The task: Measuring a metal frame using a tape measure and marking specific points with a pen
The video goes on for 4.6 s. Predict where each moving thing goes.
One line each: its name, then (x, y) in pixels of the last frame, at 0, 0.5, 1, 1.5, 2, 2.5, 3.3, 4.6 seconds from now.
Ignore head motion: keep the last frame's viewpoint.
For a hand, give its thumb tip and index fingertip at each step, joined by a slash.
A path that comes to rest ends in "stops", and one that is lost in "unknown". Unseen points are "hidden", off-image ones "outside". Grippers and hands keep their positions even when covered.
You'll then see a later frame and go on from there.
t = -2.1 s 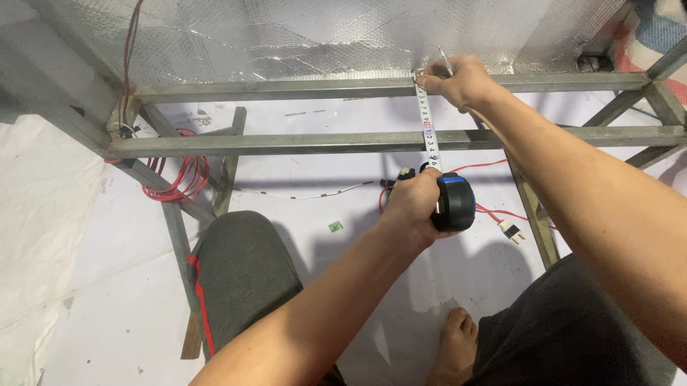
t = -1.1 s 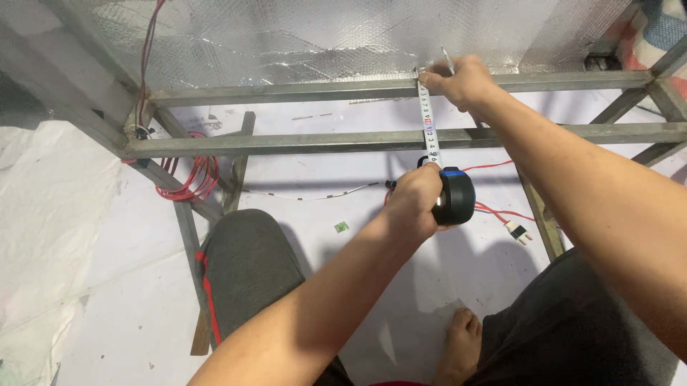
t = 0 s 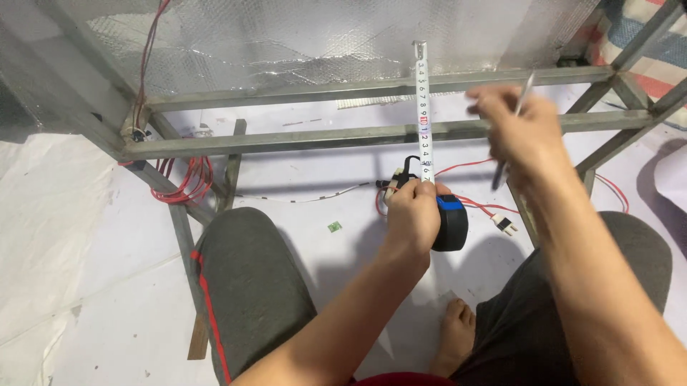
black and blue tape measure: (449, 222) (446, 237) (439, 238) (439, 239) (440, 240) (439, 243) (436, 244) (434, 240)
ballpoint pen: (512, 131) (495, 174) (471, 207) (466, 204) (465, 203) (464, 203) (473, 207) (472, 205)
left hand: (424, 192)/(448, 197) (419, 202)/(444, 206) (411, 198)/(419, 213) (411, 201)/(421, 211) (411, 200)/(420, 213) (411, 198)/(426, 207) (411, 200)/(426, 210) (407, 194)/(423, 207)
right hand: (482, 102)/(468, 99) (492, 121)/(464, 124) (432, 155)/(423, 132) (431, 154)/(431, 138) (429, 156)/(431, 144) (428, 157)/(426, 139) (437, 164)/(431, 146) (438, 161)/(434, 145)

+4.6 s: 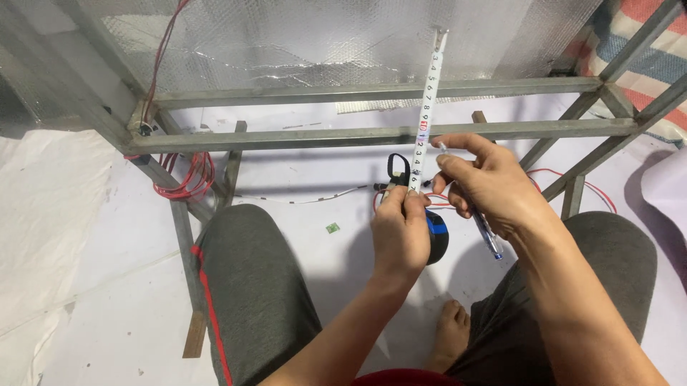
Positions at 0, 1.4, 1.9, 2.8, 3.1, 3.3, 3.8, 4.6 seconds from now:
black and blue tape measure: (435, 236) (430, 245) (417, 250) (367, 230) (341, 202) (334, 191) (312, 171) (306, 162)
ballpoint pen: (472, 202) (454, 207) (437, 208) (378, 188) (353, 172) (347, 163) (353, 138) (327, 87)
left hand: (409, 192)/(425, 204) (410, 204)/(428, 211) (400, 212)/(415, 215) (349, 199)/(363, 202) (326, 177)/(339, 180) (320, 165)/(329, 171) (304, 148)/(315, 159) (297, 147)/(306, 145)
right hand: (440, 159)/(437, 144) (411, 171)/(409, 177) (393, 181)/(393, 183) (334, 170)/(337, 174) (315, 154)/(318, 163) (311, 145)/(316, 152) (324, 124)/(324, 128) (325, 90)/(308, 77)

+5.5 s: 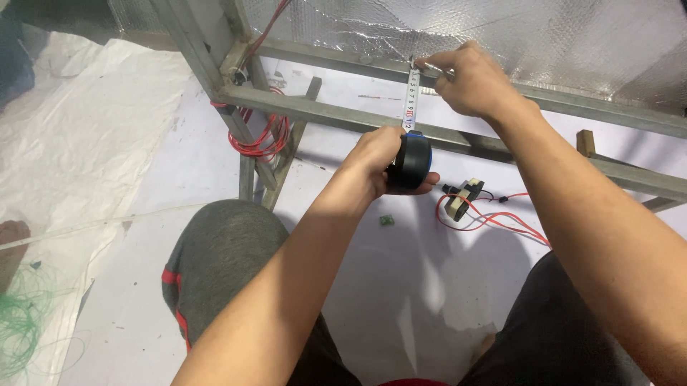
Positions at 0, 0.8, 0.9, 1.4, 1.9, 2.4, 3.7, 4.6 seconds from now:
black and blue tape measure: (409, 162) (410, 162) (412, 164) (420, 197) (411, 220) (413, 215) (417, 218) (420, 224)
ballpoint pen: (443, 72) (442, 69) (449, 66) (479, 193) (455, 212) (481, 213) (474, 205) (473, 217)
left hand: (405, 141)/(414, 143) (402, 136)/(412, 141) (402, 142)/(413, 146) (413, 151)/(429, 162) (403, 170)/(416, 181) (406, 172)/(422, 182) (408, 172)/(423, 185) (414, 179)/(423, 190)
right hand: (442, 79)/(417, 61) (440, 76)/(416, 61) (443, 77)/(430, 56) (456, 148)/(442, 132) (421, 163)/(414, 158) (452, 166)/(442, 156) (436, 164)/(430, 153) (424, 174)/(425, 175)

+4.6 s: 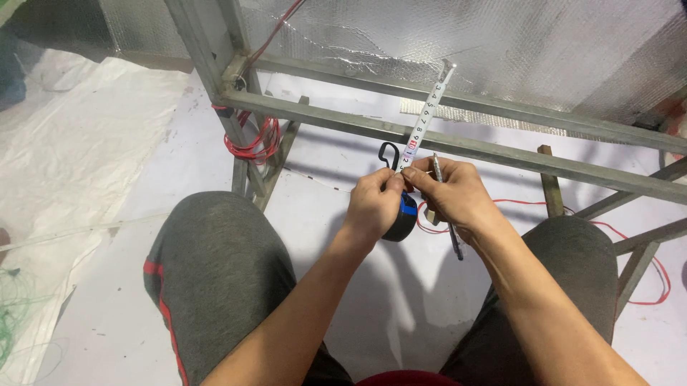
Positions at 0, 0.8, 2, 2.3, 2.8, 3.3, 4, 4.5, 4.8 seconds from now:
black and blue tape measure: (403, 217) (405, 220) (394, 277) (382, 289) (385, 318) (391, 301) (379, 287) (329, 315) (285, 329)
ballpoint pen: (448, 207) (448, 198) (501, 189) (529, 209) (601, 229) (516, 239) (651, 166) (460, 134) (377, 146)
left hand: (396, 177)/(404, 188) (405, 181)/(412, 191) (397, 240)/(399, 246) (392, 258)/(393, 262) (400, 287)/(404, 294) (412, 268)/(408, 261) (391, 250)/(395, 261) (335, 275)/(340, 289) (288, 290)/(297, 300)
right hand: (404, 170)/(405, 172) (414, 165)/(413, 168) (483, 146)/(480, 152) (517, 160)/(523, 175) (612, 185)/(618, 202) (514, 195)/(509, 204) (579, 153)/(624, 101) (438, 158)/(439, 152) (363, 171)/(375, 168)

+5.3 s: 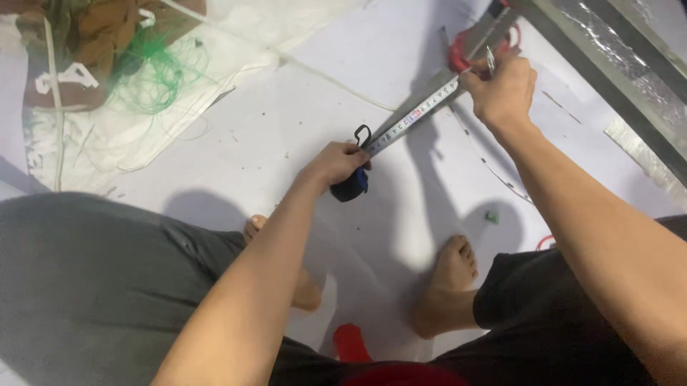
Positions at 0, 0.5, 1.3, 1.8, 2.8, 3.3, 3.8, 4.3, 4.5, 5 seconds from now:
black and blue tape measure: (350, 183) (352, 169) (328, 176) (348, 175) (358, 168) stops
ballpoint pen: (491, 62) (481, 50) (477, 47) (476, 51) stops
left hand: (365, 154)/(369, 168) (366, 140)/(365, 153) (336, 150)/(339, 164) (348, 162)/(337, 170) (348, 162)/(345, 169) (351, 166)/(345, 167) (347, 172)/(346, 165) (354, 167)/(343, 167) stops
right hand: (470, 77)/(470, 74) (467, 60)/(475, 58) (467, 57)/(481, 48) (464, 57)/(475, 58) (462, 55)/(486, 41) (466, 59)/(479, 50) stops

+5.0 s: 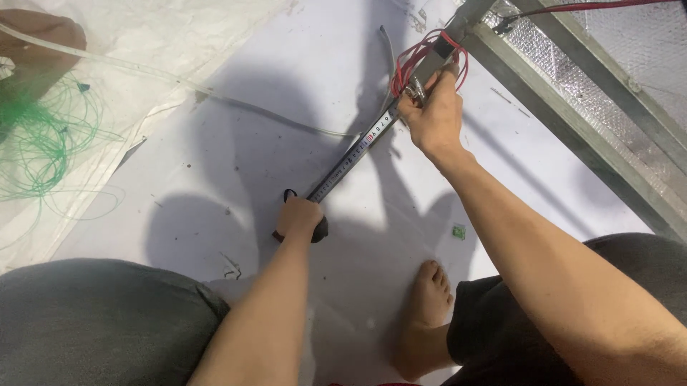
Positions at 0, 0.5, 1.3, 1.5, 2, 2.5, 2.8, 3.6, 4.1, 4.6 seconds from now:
black and blue tape measure: (318, 227) (317, 229) (315, 238) (310, 248) (279, 285) (299, 333) (308, 326) (339, 311) (342, 311) (347, 321)
ballpoint pen: (418, 91) (417, 93) (418, 96) (424, 104) (449, 183) (455, 222) (427, 265) (386, 334) (379, 328) (393, 299)
left hand: (309, 214)/(298, 212) (311, 212)/(300, 212) (307, 214)/(298, 218) (301, 215)/(296, 231) (276, 248)/(278, 245) (307, 306)/(312, 303) (308, 296)/(312, 289) (349, 308)/(340, 312) (351, 306)/(341, 308) (353, 304)/(343, 307)
right hand: (414, 98)/(431, 89) (412, 100)/(431, 91) (405, 101)/(427, 96) (416, 107)/(431, 105) (437, 151)/(445, 151) (452, 187)/(452, 190) (414, 236)/(410, 232) (350, 290)/(351, 287) (342, 287)/(345, 287) (368, 268)/(371, 270)

